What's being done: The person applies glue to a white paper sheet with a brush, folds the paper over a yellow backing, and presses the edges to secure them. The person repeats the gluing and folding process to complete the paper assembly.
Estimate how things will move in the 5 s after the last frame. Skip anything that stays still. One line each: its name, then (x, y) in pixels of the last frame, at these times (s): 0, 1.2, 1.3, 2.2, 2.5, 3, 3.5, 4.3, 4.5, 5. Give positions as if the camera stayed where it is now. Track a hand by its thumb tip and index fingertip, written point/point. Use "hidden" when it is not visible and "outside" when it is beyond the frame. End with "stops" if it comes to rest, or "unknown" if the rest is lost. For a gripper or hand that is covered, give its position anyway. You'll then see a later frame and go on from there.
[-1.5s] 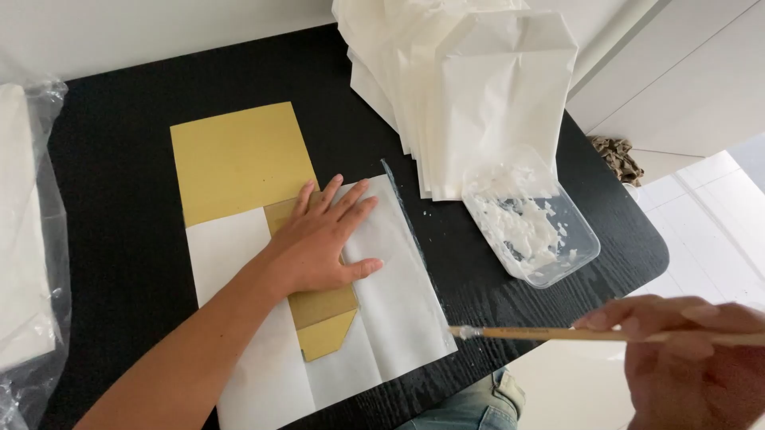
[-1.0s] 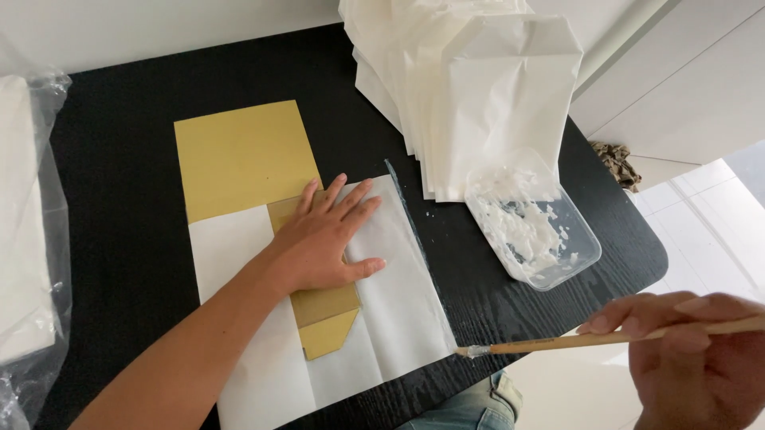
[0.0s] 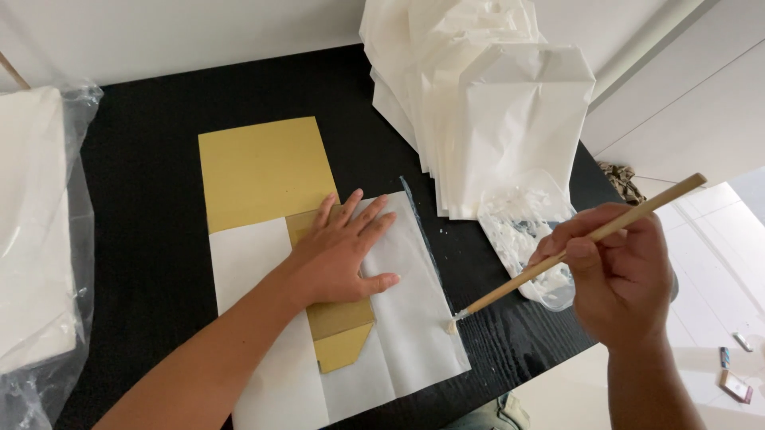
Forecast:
wooden-handled glue brush: (576, 248) (522, 187) (518, 184) (487, 143) (486, 138) (498, 138) (609, 253) (599, 307) (589, 310) (589, 310)
left hand: (397, 278)/(394, 216) (396, 276)/(392, 213) (394, 279)/(390, 219) (395, 280)/(383, 214) (396, 280)/(383, 212) (396, 280)/(384, 213) (396, 276)/(383, 204) (393, 253)/(378, 195) (394, 253)/(377, 193) (370, 226)/(373, 180)
right hand: (575, 236)/(581, 232) (527, 172)/(537, 163) (524, 172)/(530, 150) (498, 128)/(506, 110) (495, 122)/(503, 106) (507, 130)/(519, 117) (599, 243)/(575, 255) (581, 325)/(618, 311) (562, 363)/(569, 367) unknown

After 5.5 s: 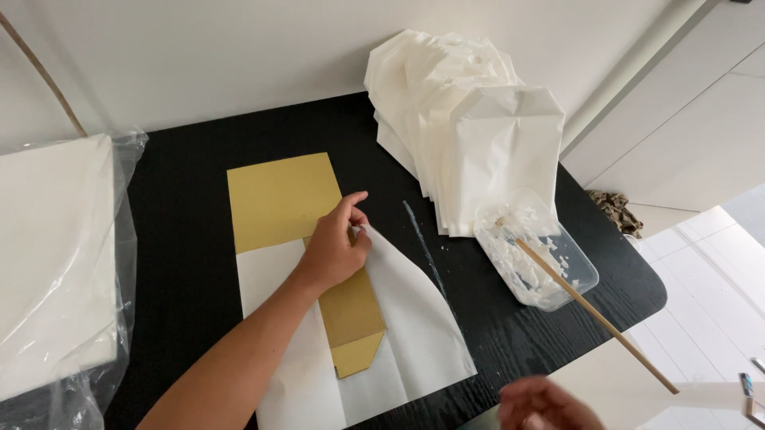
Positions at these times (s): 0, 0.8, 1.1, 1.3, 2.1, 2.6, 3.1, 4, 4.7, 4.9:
white paper sheet: (354, 328) (351, 323) (353, 325) (353, 325) (359, 326) (338, 332) (317, 342) (322, 332) stops
left hand: (364, 232)/(368, 196) (356, 223)/(355, 191) (356, 224)/(355, 190) (353, 215)/(354, 182) (289, 344)/(262, 283) (308, 367)/(263, 281) (313, 385)/(261, 283) (306, 360)/(264, 280) (315, 375)/(261, 277) (307, 372)/(264, 277)
right hand: (521, 412)/(502, 389) (462, 257)/(418, 258) (459, 285)/(414, 292) (456, 279)/(414, 291) (443, 276)/(401, 276) (424, 265)/(379, 253) (335, 299)/(307, 284) (280, 351)/(298, 285) outside/(341, 417) (374, 421)/(363, 355)

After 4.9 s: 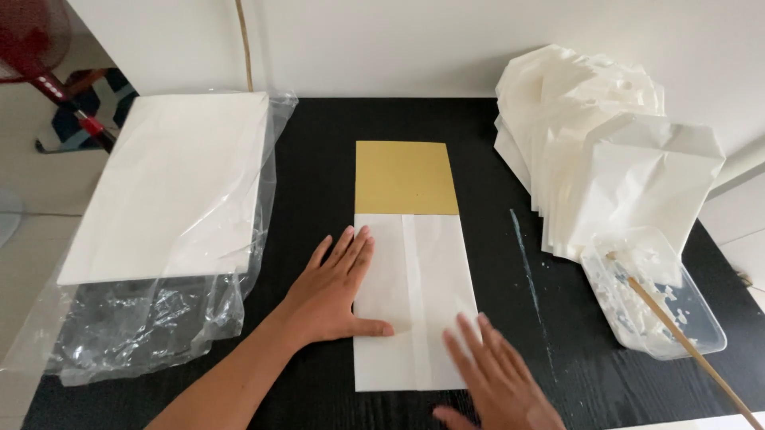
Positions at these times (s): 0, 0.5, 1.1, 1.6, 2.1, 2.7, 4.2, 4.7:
white paper sheet: (415, 300) (415, 302) (412, 294) (404, 283) (404, 282) (403, 276) (401, 257) (401, 258)
yellow cardboard backing: (406, 203) (406, 203) (401, 201) (395, 191) (395, 189) (393, 186) (396, 174) (400, 176)
left hand: (394, 332)/(373, 239) (377, 329)/(397, 277) (391, 330)/(403, 286) (392, 307)/(400, 280) (379, 321)/(393, 282) (383, 293)/(392, 264) (403, 242)/(390, 243) (385, 244)/(380, 212)
right hand: (439, 399)/(443, 335) (470, 368)/(441, 314) (461, 340)/(440, 286) (433, 312)/(425, 277) (452, 324)/(429, 283) (434, 297)/(430, 266) (432, 265)/(424, 242) (422, 255)/(421, 238)

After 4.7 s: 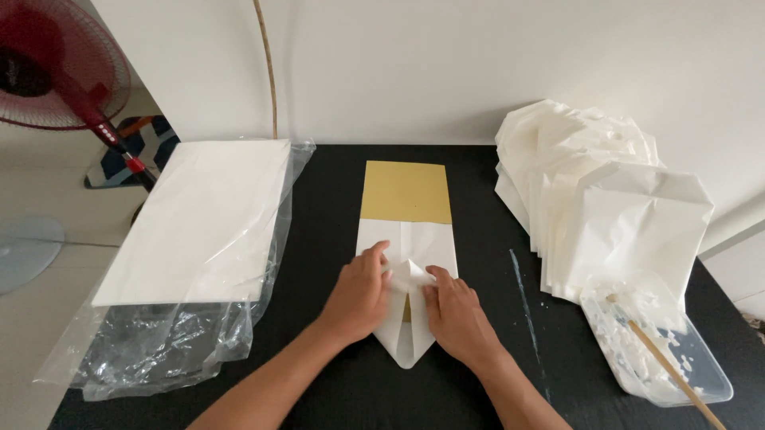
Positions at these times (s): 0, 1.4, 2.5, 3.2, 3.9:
white paper sheet: (406, 288) (409, 271) stops
left hand: (391, 273)/(387, 244) (411, 295)/(413, 263) (405, 314)/(403, 267) (400, 292)/(409, 258) (408, 329)/(409, 264)
right hand: (425, 285)/(425, 270) (423, 296)/(420, 263) (419, 297)/(420, 262) (426, 302)/(422, 266) (423, 317)/(421, 272)

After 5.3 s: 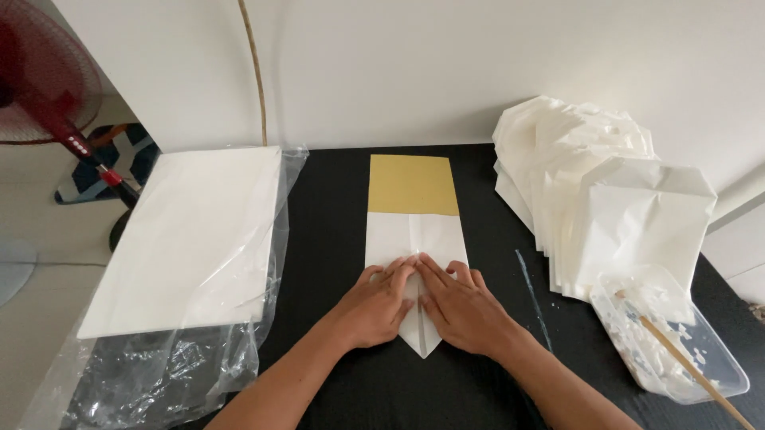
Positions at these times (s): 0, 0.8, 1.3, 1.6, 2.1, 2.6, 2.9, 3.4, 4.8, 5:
wooden-handled glue brush: (692, 376) (692, 376) (692, 376) (692, 376) (692, 376) (692, 376) (692, 376) (692, 376) (692, 376) (725, 415)
white paper sheet: (417, 281) (413, 279) (410, 278) (409, 278) (406, 281) (403, 282) (404, 281) (404, 280) (406, 270) (402, 269)
left hand: (415, 303)/(414, 261) (438, 359)/(410, 259) (395, 283)/(377, 232) (393, 278)/(376, 228) (393, 276)/(377, 225) (400, 292)/(409, 256) (398, 287)/(409, 258) (399, 289)/(411, 260) (400, 298)/(402, 266) (398, 296)/(392, 264)
right hand: (423, 296)/(416, 260) (432, 371)/(425, 323) (436, 281)/(438, 265) (433, 282)/(439, 270) (431, 280)/(433, 272) (431, 291)/(429, 281) (426, 291)/(423, 284) (431, 295)/(423, 290) outside (732, 425)/(755, 405)

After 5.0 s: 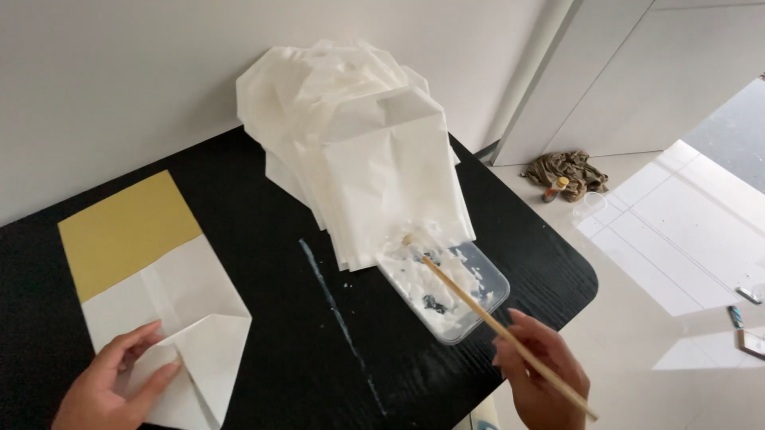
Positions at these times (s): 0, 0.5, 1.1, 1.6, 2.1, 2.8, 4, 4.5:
wooden-handled glue brush: (502, 331) (530, 292) (480, 277) (190, 299) (218, 294) (233, 289) (231, 296) (240, 286)
white paper sheet: (171, 331) (171, 333) (176, 338) (155, 359) (158, 355) stops
left hand: (173, 367)/(158, 329) (164, 362)/(154, 327) (168, 361)/(161, 320) (150, 371)/(129, 315) (151, 368)/(123, 311) (153, 367)/(124, 311) (150, 370)/(112, 309) (154, 368)/(113, 308)
right hand: (501, 344)/(515, 315) (532, 292)/(524, 287) (553, 286)/(552, 278) (206, 266)/(220, 281) (242, 278)/(245, 278) (254, 277)/(255, 271) (252, 280)/(255, 277) (262, 270)/(264, 270)

